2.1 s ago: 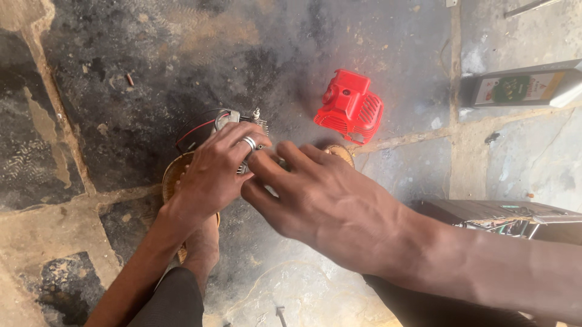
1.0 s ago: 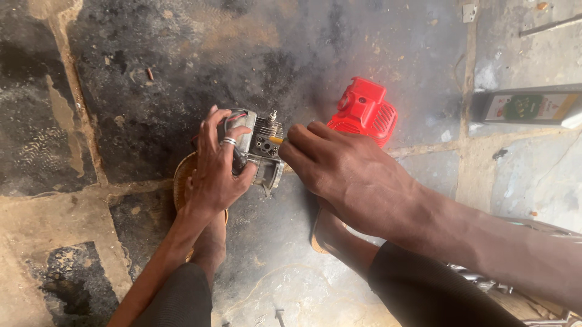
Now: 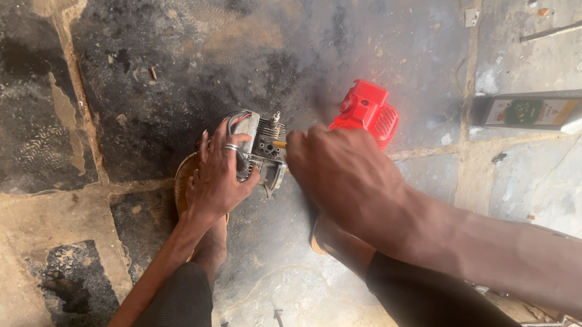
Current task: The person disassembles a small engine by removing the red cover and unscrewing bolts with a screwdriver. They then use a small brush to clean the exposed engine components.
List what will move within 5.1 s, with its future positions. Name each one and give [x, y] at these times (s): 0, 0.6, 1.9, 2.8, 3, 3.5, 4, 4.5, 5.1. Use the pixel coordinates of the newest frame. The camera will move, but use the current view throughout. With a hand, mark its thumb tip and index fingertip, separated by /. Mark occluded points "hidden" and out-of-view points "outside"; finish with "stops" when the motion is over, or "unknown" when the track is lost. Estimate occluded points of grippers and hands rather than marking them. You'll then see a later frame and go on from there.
yellow and green screwdriver: [281, 144] hidden hidden [270, 149] [270, 146] [284, 143] [285, 149] [279, 148] [274, 149]
left hand: [256, 168]/[246, 134] [251, 174]/[250, 141] [258, 174]/[252, 141] [249, 173]/[252, 146] stops
right hand: [312, 158]/[316, 155] [292, 158]/[305, 158] [308, 159]/[309, 165] [305, 170]/[309, 167] [307, 168]/[310, 170] [319, 166]/[311, 155] [323, 171]/[311, 161] [314, 173]/[307, 165] [308, 159]/[317, 164]

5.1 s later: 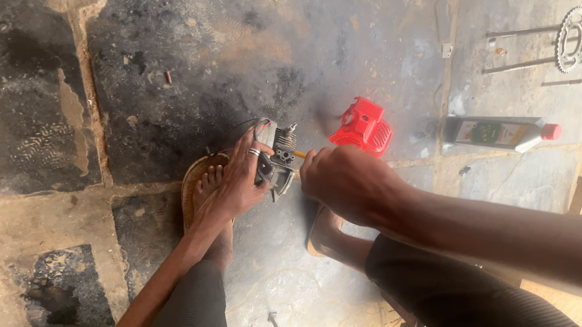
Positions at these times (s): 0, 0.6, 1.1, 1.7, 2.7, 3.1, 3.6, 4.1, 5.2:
small metal engine: [273, 159] [281, 149] [325, 118] stops
yellow and green screwdriver: [300, 154] [316, 138] hidden hidden [346, 146] [343, 143] [339, 137] [351, 156] [343, 150]
left hand: [271, 179]/[269, 150] [276, 182]/[267, 125] [292, 167]/[306, 155] [295, 150]/[313, 136] [288, 151]/[294, 144] [300, 157]/[304, 142] [295, 151]/[293, 139] [288, 153]/[289, 147] [290, 155]/[293, 148]
right hand: [333, 167]/[343, 172] [343, 178]/[347, 175] [292, 186]/[296, 165] [334, 181]/[328, 162] [332, 189]/[309, 162] [325, 187]/[308, 171] [332, 169]/[327, 150] [332, 175]/[329, 156] [335, 174]/[321, 139]

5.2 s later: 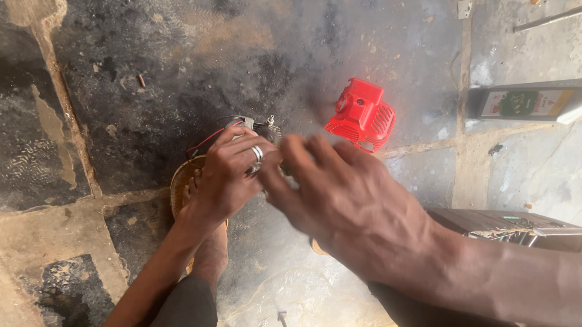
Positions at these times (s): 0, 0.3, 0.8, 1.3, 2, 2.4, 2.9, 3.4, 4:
small metal engine: [251, 138] [251, 138] [251, 138] [251, 138] [251, 138] [254, 153] [236, 144] [285, 160] [309, 149]
yellow and green screwdriver: [283, 169] [273, 159] [312, 159] [373, 182] [401, 179] [386, 207] stops
small black intake flange: hidden hidden hidden [178, 119] [161, 104] stops
left hand: [272, 162]/[273, 154] [269, 160]/[270, 116] [270, 153]/[263, 124] [192, 131]/[173, 100] [181, 131]/[163, 111] [265, 180]/[212, 120] [221, 149]/[193, 118] [249, 160]/[243, 135] [254, 168]/[253, 147]
right hand: [296, 189]/[269, 154] [317, 208]/[298, 182] [367, 195]/[353, 167] [400, 177]/[400, 181] [424, 201]/[419, 198] [410, 209]/[418, 204] [319, 173]/[318, 157] [301, 195]/[312, 124] [299, 169]/[316, 119]

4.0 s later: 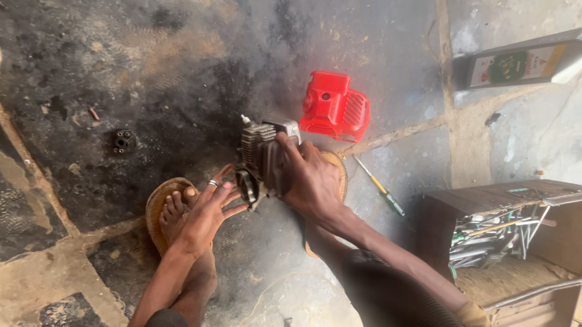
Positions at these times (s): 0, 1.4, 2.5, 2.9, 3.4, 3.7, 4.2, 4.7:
small metal engine: [268, 163] hidden [256, 155] [260, 158] [265, 164] [248, 201] [235, 203] [222, 167]
blue T-handle wrench: hidden hidden hidden hidden hidden hidden [369, 221] [282, 192]
left hand: [231, 186]/[231, 165] [331, 185]/[315, 142] [330, 197]/[312, 155] [337, 190]/[318, 147] [334, 183]/[310, 128] [290, 186]/[261, 123] [252, 214]/[220, 147] [251, 181]/[198, 131]

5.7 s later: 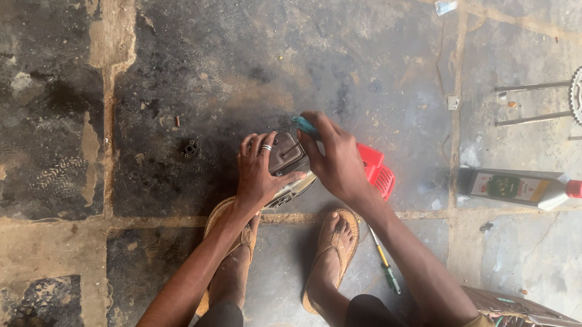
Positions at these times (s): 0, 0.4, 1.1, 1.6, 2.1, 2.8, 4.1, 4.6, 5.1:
small metal engine: [287, 165] [287, 168] [283, 186] [283, 186] [283, 186] [297, 161] [275, 181] [280, 180] [281, 184]
blue T-handle wrench: [305, 125] [289, 112] [257, 144] [258, 138] [255, 146] [247, 147] [332, 164] [338, 171] [334, 198]
left hand: [305, 179]/[272, 134] [304, 180]/[272, 134] [279, 150]/[274, 136] [284, 152]/[276, 134] [286, 163]/[279, 139] [308, 166]/[298, 146] [312, 200]/[311, 159] [312, 203]/[315, 164] [301, 220]/[306, 191]
right hand: [301, 135]/[304, 116] [285, 120]/[286, 105] [239, 150]/[256, 145] [249, 153]/[255, 147] [255, 158]/[265, 151] [238, 154]/[245, 154] [333, 142]/[339, 158] [341, 151]/[345, 164] [330, 180]/[340, 196]

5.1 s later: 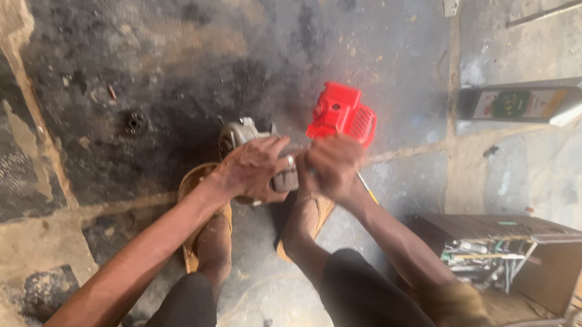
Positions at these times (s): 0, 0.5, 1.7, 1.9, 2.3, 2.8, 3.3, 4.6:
small metal engine: [256, 154] [252, 155] [240, 152] stops
blue T-handle wrench: [311, 170] [306, 169] [323, 161] [325, 157] [316, 146] [322, 150] [320, 153] [317, 153]
left hand: [284, 191]/[286, 157] [280, 196]/[296, 152] [289, 166]/[298, 169] [291, 163]/[300, 166] [305, 162]/[307, 156] [304, 167]/[303, 160] [298, 161]/[308, 156] [303, 168]/[302, 162]
right hand: [304, 149]/[317, 167] [353, 172]/[313, 166] [330, 163]/[308, 163] [330, 165]/[311, 155] [338, 156]/[326, 157] [327, 164]/[322, 141] [342, 145]/[342, 134] [337, 162]/[330, 163]

